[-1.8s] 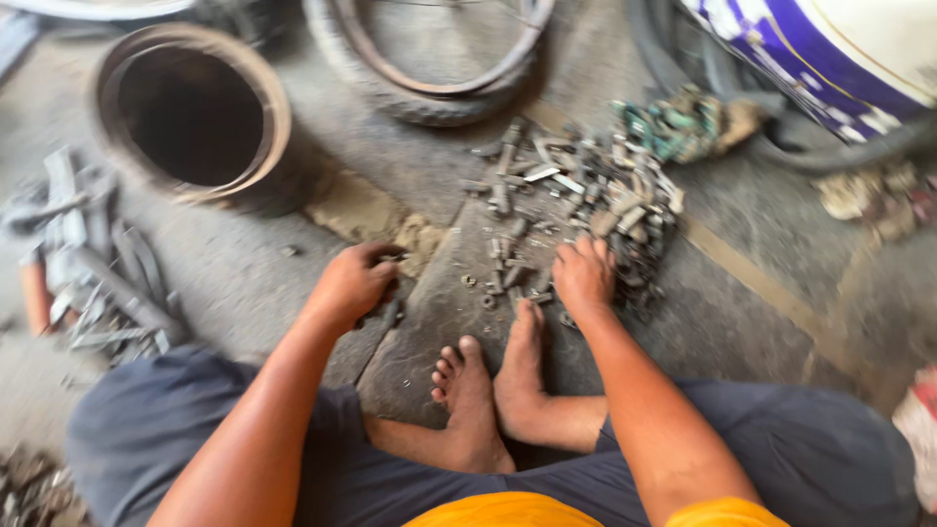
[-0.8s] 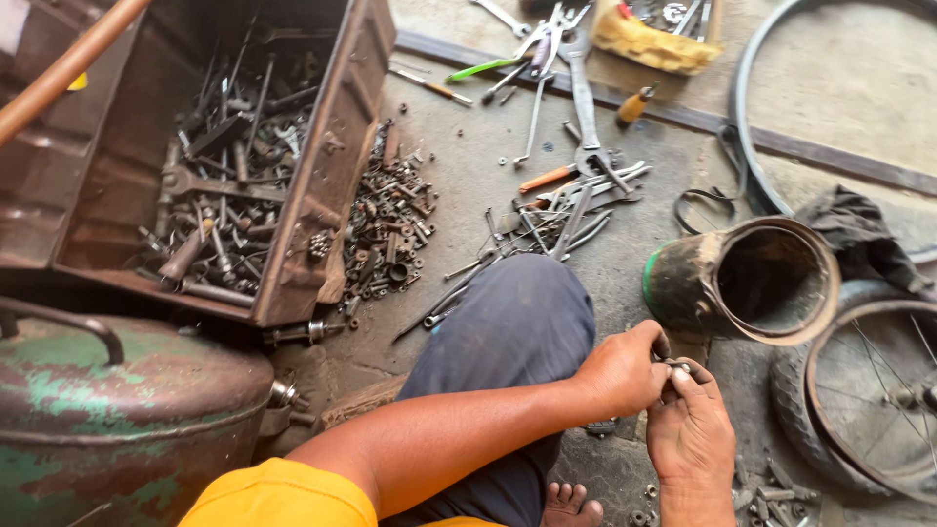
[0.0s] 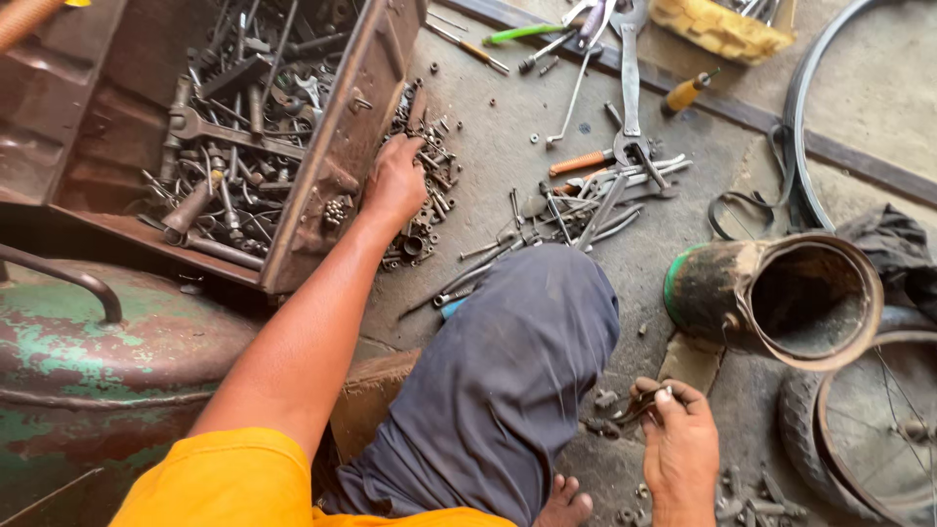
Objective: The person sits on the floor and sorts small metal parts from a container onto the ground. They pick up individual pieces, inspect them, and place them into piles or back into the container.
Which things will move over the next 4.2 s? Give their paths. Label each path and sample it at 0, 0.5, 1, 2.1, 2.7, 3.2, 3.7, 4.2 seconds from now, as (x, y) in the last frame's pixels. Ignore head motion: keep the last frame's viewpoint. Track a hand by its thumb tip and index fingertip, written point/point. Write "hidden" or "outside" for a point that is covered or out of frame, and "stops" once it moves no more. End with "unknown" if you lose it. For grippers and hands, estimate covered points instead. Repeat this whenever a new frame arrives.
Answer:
dark metal brake caliper: (638, 408) (637, 411) (623, 405) (618, 411) (624, 412) (625, 415) (631, 409) (621, 406)
left hand: (419, 173)/(420, 144) (424, 186)/(422, 151) (402, 279)/(396, 267) (418, 258)/(413, 257) (420, 245)/(422, 236) (430, 242)/(428, 237) (421, 241)/(418, 232) (420, 234)/(419, 234)
right hand: (665, 394)/(667, 386) (658, 396)/(662, 386) (646, 388)/(648, 378) (636, 392)/(637, 383) (644, 393)/(646, 384) (641, 395)/(640, 386) (643, 391)/(642, 383) (634, 388)/(634, 379)

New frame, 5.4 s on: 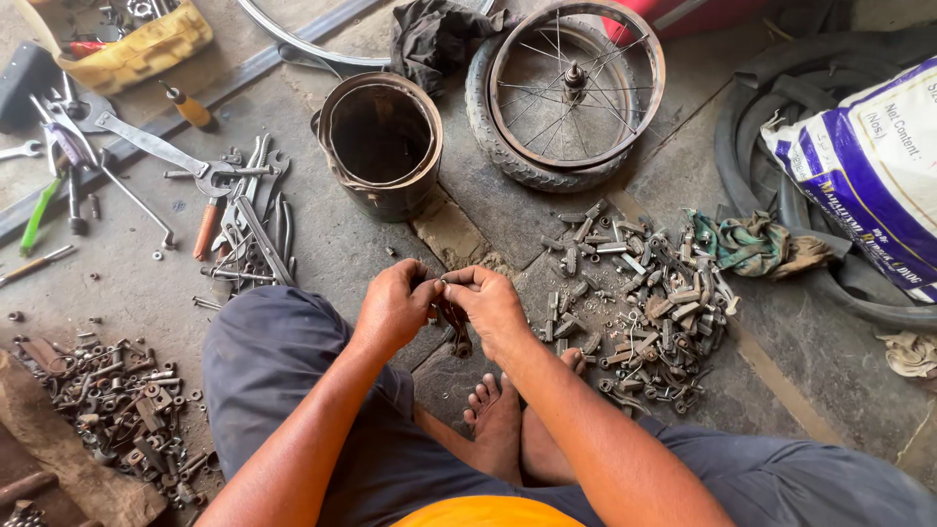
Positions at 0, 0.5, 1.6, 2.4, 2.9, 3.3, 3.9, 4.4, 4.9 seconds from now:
dark metal brake caliper: (451, 313) (450, 314) (429, 312) (428, 311) (433, 311) (436, 309) (426, 325) stops
left hand: (438, 284)/(431, 288) (427, 277)/(428, 282) (440, 283)/(438, 285) (440, 283)/(441, 283) (444, 291)/(447, 293) (438, 303)/(440, 305) (448, 296)/(450, 294) stops
right hand: (447, 288)/(445, 281) (448, 286)/(442, 282) (448, 295)/(453, 289) (459, 287)/(461, 280) (450, 294)/(448, 281) (450, 303)/(449, 295) (455, 294)/(468, 299) (454, 301)/(457, 299) (453, 299)/(458, 287)

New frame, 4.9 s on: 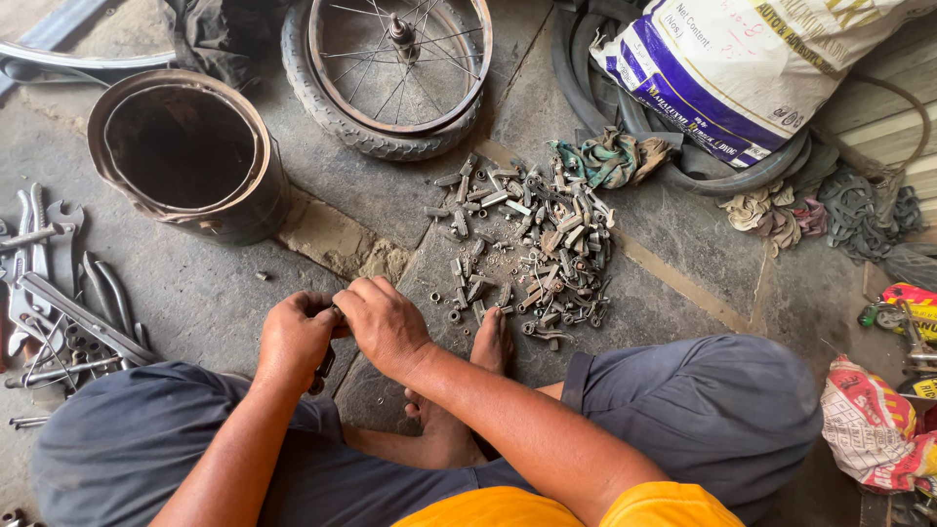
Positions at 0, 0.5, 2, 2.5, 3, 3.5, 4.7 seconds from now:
dark metal brake caliper: (325, 348) (333, 316) (205, 238) hidden hidden hidden hidden
dark curved brake arm: hidden hidden hidden hidden (533, 169) (339, 217) (348, 270)
left hand: (334, 309)/(334, 303) (334, 309)/(336, 303) (213, 233)/(199, 211) (190, 154)/(195, 145) (206, 168)/(208, 157) (337, 236)/(330, 215) (359, 268)/(356, 275)
right hand: (342, 317)/(342, 302) (344, 303)/(342, 292) (449, 245)/(456, 247) (560, 206)/(559, 190) (537, 182)/(543, 177) (362, 242)/(367, 232) (549, 193)/(534, 174)

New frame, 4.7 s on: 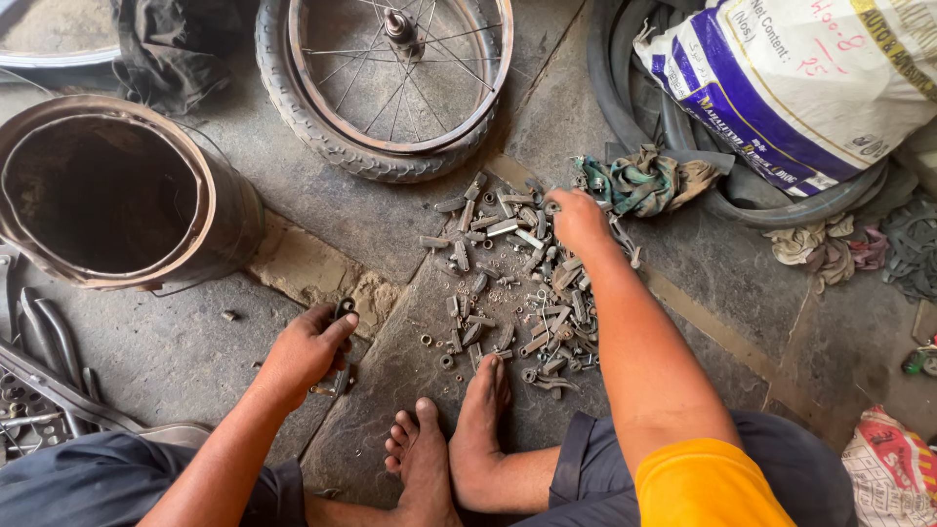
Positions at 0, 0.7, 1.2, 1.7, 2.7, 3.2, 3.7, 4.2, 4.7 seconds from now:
dark curved brake arm: (341, 316) (338, 314) (349, 305) (325, 307) (338, 324) (347, 313) (345, 302) (358, 292) (359, 295)
curved silver brake lever: (552, 206) (460, 176) (130, 214) hidden hidden hidden hidden hidden hidden
pair of grey brake levers: hidden hidden hidden hidden (602, 223) (625, 211) (515, 200) (273, 209) (139, 186)
left hand: (353, 317)/(350, 319) (356, 313)/(352, 313) (359, 314)/(361, 294) (322, 304)/(331, 281) (337, 334)/(345, 325) (345, 326)/(355, 311) (346, 320)/(354, 301) (358, 308)/(352, 288) (360, 310)/(362, 294)
right hand: (565, 217)/(548, 194) (495, 168)/(508, 142) (167, 203)/(160, 170) (272, 195)/(261, 170) (605, 236)/(618, 225) (626, 217)/(630, 213) (538, 198)/(519, 191) (283, 208)/(244, 220) (167, 199)/(174, 182)

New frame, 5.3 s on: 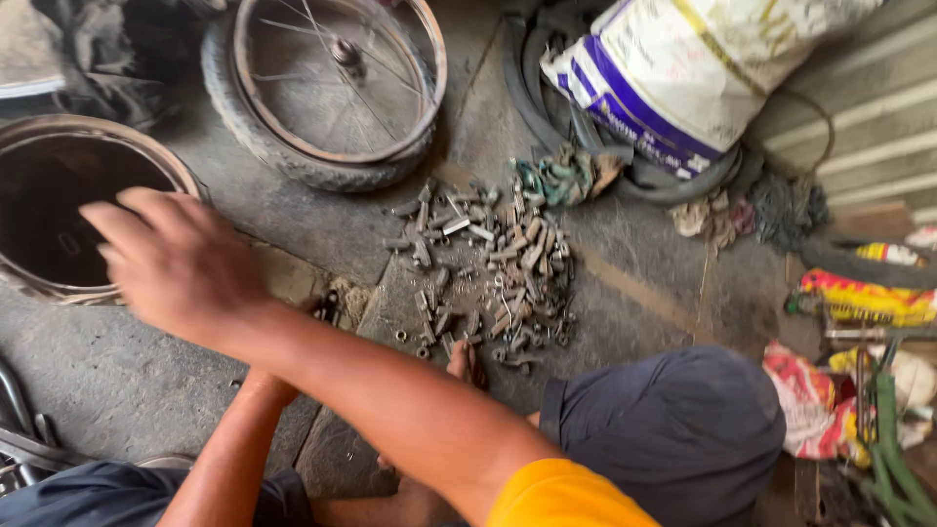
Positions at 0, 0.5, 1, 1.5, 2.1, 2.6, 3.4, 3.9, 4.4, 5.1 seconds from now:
dark curved brake arm: (326, 310) (339, 323) (331, 324) (335, 322) (335, 320) (323, 308) (269, 295) (50, 296) (271, 302) (285, 297)
small metal ring clamp: hidden hidden hidden hidden (463, 242) (440, 245) (363, 285) (348, 282) (333, 299) (339, 293)
left hand: (330, 325)/(328, 308) (339, 333)/(340, 309) (330, 333)/(326, 313) (331, 332)/(330, 312) (330, 331)/(334, 314) (337, 318)/(341, 306) (312, 289)/(301, 284) (111, 262)/(73, 241) (321, 311)/(324, 285) (327, 301)/(330, 289)
right hand: (118, 254)/(107, 215) (507, 263)/(511, 234) (504, 231)/(513, 224) (493, 242)/(502, 230) (463, 242)/(461, 240) (427, 244)/(430, 239) (352, 301)/(345, 268) (347, 301)/(335, 264) (350, 309)/(334, 263) (348, 299)/(349, 279)

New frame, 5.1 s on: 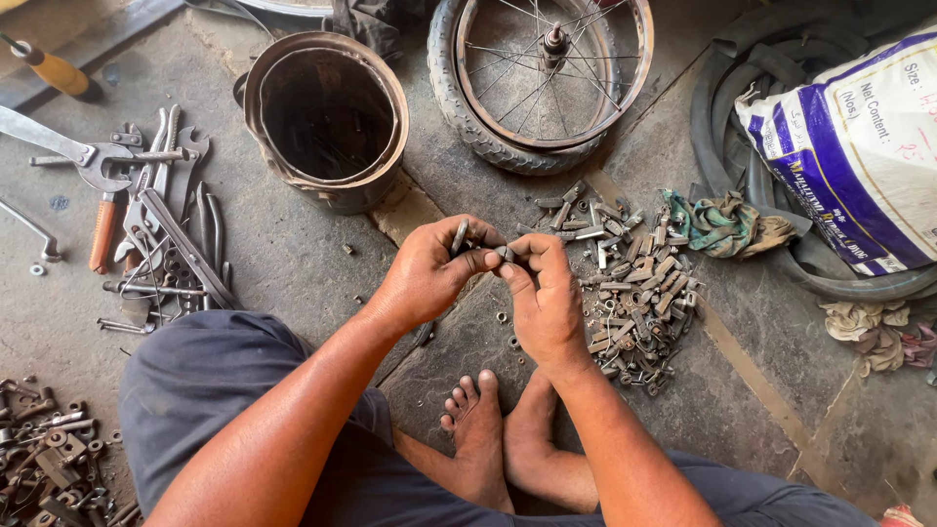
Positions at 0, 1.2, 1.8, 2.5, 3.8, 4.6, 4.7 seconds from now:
left hand: (496, 257)/(500, 248) (496, 263)/(491, 246) (494, 255)/(496, 250) (486, 234)/(479, 269) (505, 280)/(513, 255) (504, 267)/(513, 246) (499, 268)/(511, 253)
right hand: (507, 264)/(515, 247) (519, 258)/(525, 250) (517, 261)/(525, 254) (515, 261)/(515, 254) (533, 263)/(532, 266) (526, 265)/(528, 253) (525, 266)/(530, 254)

